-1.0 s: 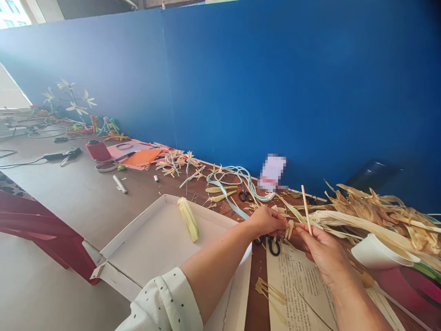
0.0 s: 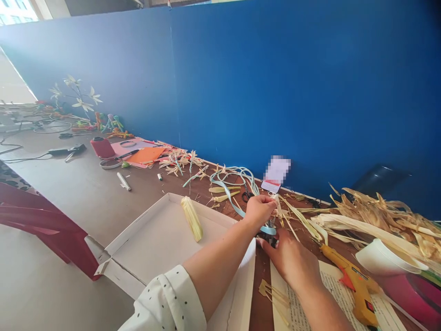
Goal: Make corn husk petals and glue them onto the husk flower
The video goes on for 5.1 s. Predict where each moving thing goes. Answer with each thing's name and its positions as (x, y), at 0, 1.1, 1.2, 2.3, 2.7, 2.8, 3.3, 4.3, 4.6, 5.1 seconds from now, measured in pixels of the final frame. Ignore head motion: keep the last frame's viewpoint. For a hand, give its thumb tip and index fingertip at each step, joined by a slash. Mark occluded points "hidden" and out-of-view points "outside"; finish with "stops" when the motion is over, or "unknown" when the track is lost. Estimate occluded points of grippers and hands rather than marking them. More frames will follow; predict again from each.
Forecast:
black-handled scissors: (269, 238) (299, 233) (298, 234) (295, 237) (314, 223) (315, 222) (315, 224) (328, 227) (327, 225) (324, 227)
small corn husk petal: (276, 202) (275, 201) (276, 201) (277, 201) (285, 211) (291, 215) (295, 224) (302, 227) stops
left hand: (278, 203)/(277, 206) (276, 204)/(275, 204) (276, 203)/(275, 203) (278, 201)/(276, 202) (285, 211)/(284, 207) (292, 217)/(290, 212) (297, 228)/(299, 220) (307, 231)/(300, 230) stops
right hand: (265, 238)/(275, 241) (299, 241)/(295, 230) (300, 241)/(294, 231) (289, 237)/(282, 237) (299, 228)/(303, 213) (298, 226)/(305, 211) (299, 227)/(306, 212) (308, 225)/(317, 214) (306, 225)/(315, 214) (303, 225)/(311, 213)

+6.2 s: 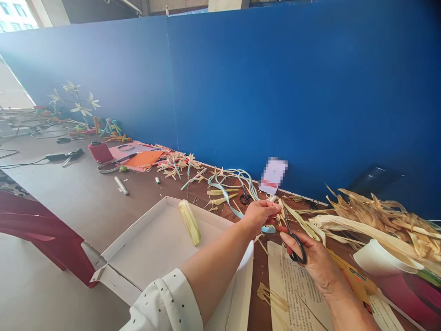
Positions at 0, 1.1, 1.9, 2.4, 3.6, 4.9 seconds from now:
left hand: (284, 206)/(279, 209) (284, 207)/(279, 212) (283, 207)/(279, 212) (283, 211)/(280, 214) (281, 212)/(278, 214) (282, 217)/(282, 217)

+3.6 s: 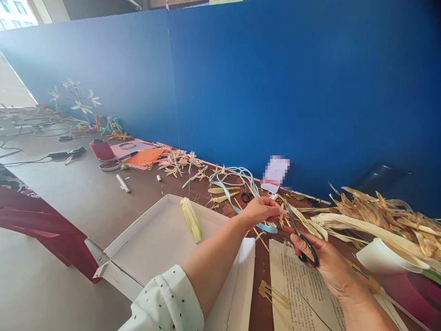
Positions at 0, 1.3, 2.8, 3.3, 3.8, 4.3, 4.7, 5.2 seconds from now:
thin wooden stick: hidden hidden (294, 233) (294, 233) (294, 233) (297, 235) (290, 214) (319, 204)
black-handled scissors: (300, 239) (301, 239) hidden (309, 252) (305, 248) (305, 246) (304, 244) (303, 241)
small corn husk petal: (283, 212) (283, 215) (285, 217) (284, 217) (284, 217) (283, 217) (284, 220) (287, 221)
left hand: (283, 210)/(280, 212) (284, 215)/(284, 215) (286, 215)/(285, 216) (291, 212)/(283, 216) (293, 215)/(282, 218) (290, 215)/(283, 218) (289, 215)/(284, 218) (292, 222)/(288, 220)

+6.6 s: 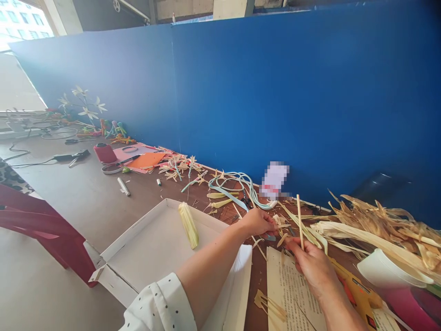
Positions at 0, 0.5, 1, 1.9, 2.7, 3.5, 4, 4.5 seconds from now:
thin wooden stick: (300, 222) (289, 218) (276, 219) (302, 213) (301, 218) (278, 237) (294, 223) (293, 223)
small corn husk petal: (282, 240) (279, 226) (281, 231) (279, 229) (278, 228) (271, 232) (284, 240) (283, 240)
left hand: (279, 230)/(276, 231) (278, 224)/(277, 226) (280, 229)/(278, 231) (278, 229)/(279, 231) (277, 235)/(278, 236) (266, 240)/(267, 238) (284, 243)/(283, 240) (282, 239)/(282, 238)
right hand: (288, 238)/(287, 243) (294, 233)/(286, 229) (286, 237)/(282, 226) (304, 232)/(306, 221) (308, 239)/(305, 225) (281, 256)/(281, 261) (286, 239)/(285, 246) (286, 239)/(284, 244)

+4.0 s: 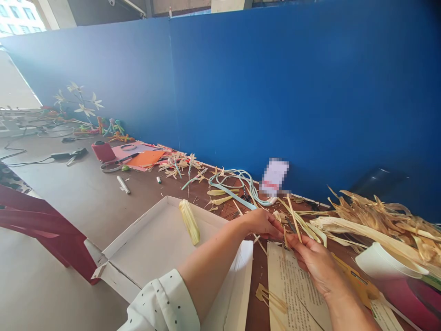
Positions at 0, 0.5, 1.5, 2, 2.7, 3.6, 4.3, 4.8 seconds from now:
left hand: (285, 237)/(284, 235) (282, 234)/(283, 233) (286, 241)/(283, 240) stops

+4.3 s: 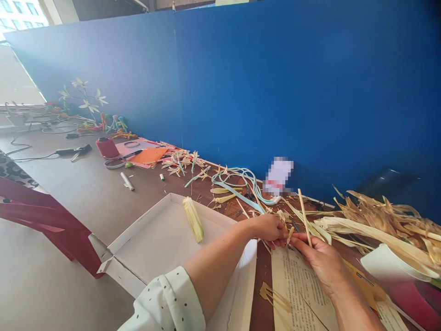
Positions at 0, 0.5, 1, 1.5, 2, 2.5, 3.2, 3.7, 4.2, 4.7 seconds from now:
left hand: (287, 238)/(286, 242) (286, 237)/(285, 241) (284, 239)/(285, 242) (291, 239)/(289, 239) (290, 237)/(288, 241) (292, 239)/(289, 241) (289, 239)/(287, 240) (290, 240)/(288, 241) (289, 238)/(287, 241) (289, 232)/(287, 233)

